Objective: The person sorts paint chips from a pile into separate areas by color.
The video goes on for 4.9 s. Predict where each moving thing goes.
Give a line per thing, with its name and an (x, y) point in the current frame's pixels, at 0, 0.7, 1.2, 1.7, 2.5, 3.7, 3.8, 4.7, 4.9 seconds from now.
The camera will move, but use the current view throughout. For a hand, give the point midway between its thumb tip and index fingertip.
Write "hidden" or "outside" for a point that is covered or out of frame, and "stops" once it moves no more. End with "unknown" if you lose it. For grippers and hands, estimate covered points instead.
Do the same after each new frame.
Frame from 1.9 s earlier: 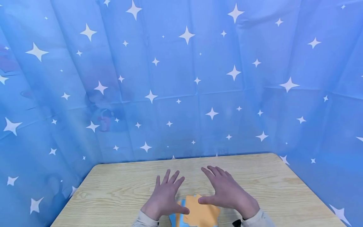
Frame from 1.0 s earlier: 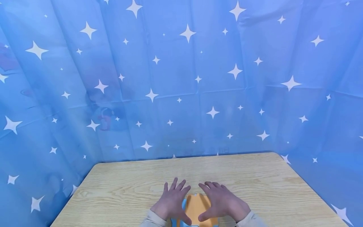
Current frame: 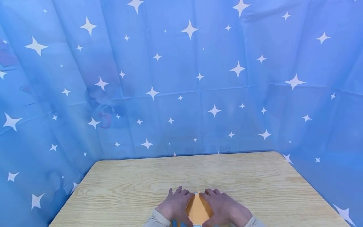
orange paint chip: (199, 209) (199, 210) (200, 211) (199, 207) (199, 199) (196, 192) (196, 191) (214, 184) (220, 186)
left hand: (199, 210) (202, 208) (203, 209) (203, 205) (201, 198) (198, 190) (198, 189) (217, 182) (223, 184)
right hand: (205, 209) (199, 212) (199, 211) (201, 207) (204, 200) unknown

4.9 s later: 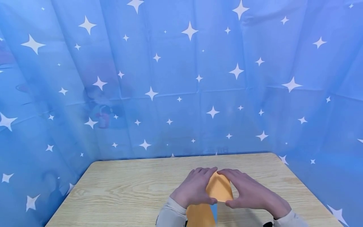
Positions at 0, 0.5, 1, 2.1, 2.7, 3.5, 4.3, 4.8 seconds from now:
orange paint chip: (219, 187) (233, 192) (245, 198) (247, 210) (247, 210) (239, 203) stops
left hand: (222, 185) (236, 189) (249, 196) (250, 211) (249, 211) (218, 191) (201, 194) (199, 201)
right hand: (225, 187) (238, 192) (249, 199) (251, 213) (251, 213) (231, 198) (216, 199) (206, 204)

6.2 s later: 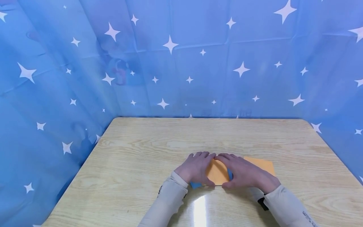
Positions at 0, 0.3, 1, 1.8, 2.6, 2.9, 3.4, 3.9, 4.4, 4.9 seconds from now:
orange paint chip: (217, 172) (217, 171) (216, 170) (215, 165) (232, 159) (245, 161) (264, 171) (272, 178) (272, 181) (272, 181)
left hand: (219, 169) (220, 169) (218, 167) (218, 162) (234, 157) (246, 159) (267, 170) (274, 177) (273, 182) (273, 181)
right hand: (222, 171) (223, 170) (222, 170) (220, 165) (236, 161) (248, 163) (268, 171) (274, 179) (273, 183) (272, 182)

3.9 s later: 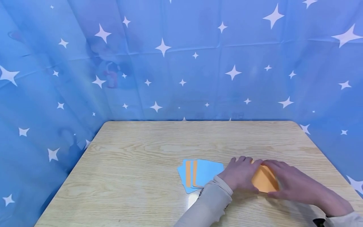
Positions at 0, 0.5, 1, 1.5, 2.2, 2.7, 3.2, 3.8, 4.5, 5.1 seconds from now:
blue paint chip: (210, 173) (210, 173) (210, 173) (210, 173) (210, 173) (210, 173) (210, 173) (212, 178) (205, 172) (192, 170)
left hand: (267, 178) (267, 183) (266, 182) (233, 169) (206, 160) (208, 166) (211, 176) (212, 176) (207, 169) (196, 169)
right hand: (267, 180) (266, 184) (265, 183) (250, 174) (229, 170) (224, 171) (219, 177) (219, 178) (213, 173) (197, 170)

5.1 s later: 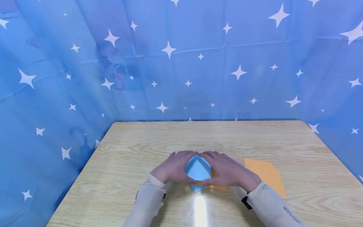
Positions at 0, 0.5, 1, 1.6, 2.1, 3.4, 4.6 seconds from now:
blue paint chip: (198, 168) (184, 167) (173, 167) (166, 170) (163, 173) stops
left hand: (202, 168) (188, 167) (175, 167) (168, 170) (166, 173) (187, 168) (212, 175)
right hand: (203, 169) (190, 168) (178, 168) (170, 171) (168, 174) (194, 165) (216, 174)

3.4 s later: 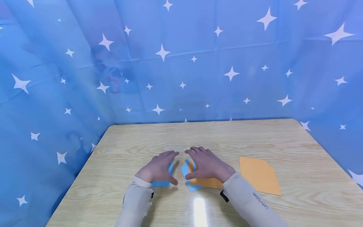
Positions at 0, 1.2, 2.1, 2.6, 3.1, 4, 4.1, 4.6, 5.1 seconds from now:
orange paint chip: (209, 175) (209, 174) (209, 168) (211, 160) (217, 156) (251, 163) (253, 165) (259, 171) (258, 174)
left hand: (183, 168) (207, 174) (207, 167) (207, 159) (213, 156) (247, 162) (250, 164) (255, 171) (254, 175)
right hand: (190, 164) (211, 173) (212, 167) (216, 160) (223, 155) (256, 162) (258, 164) (262, 171) (262, 176)

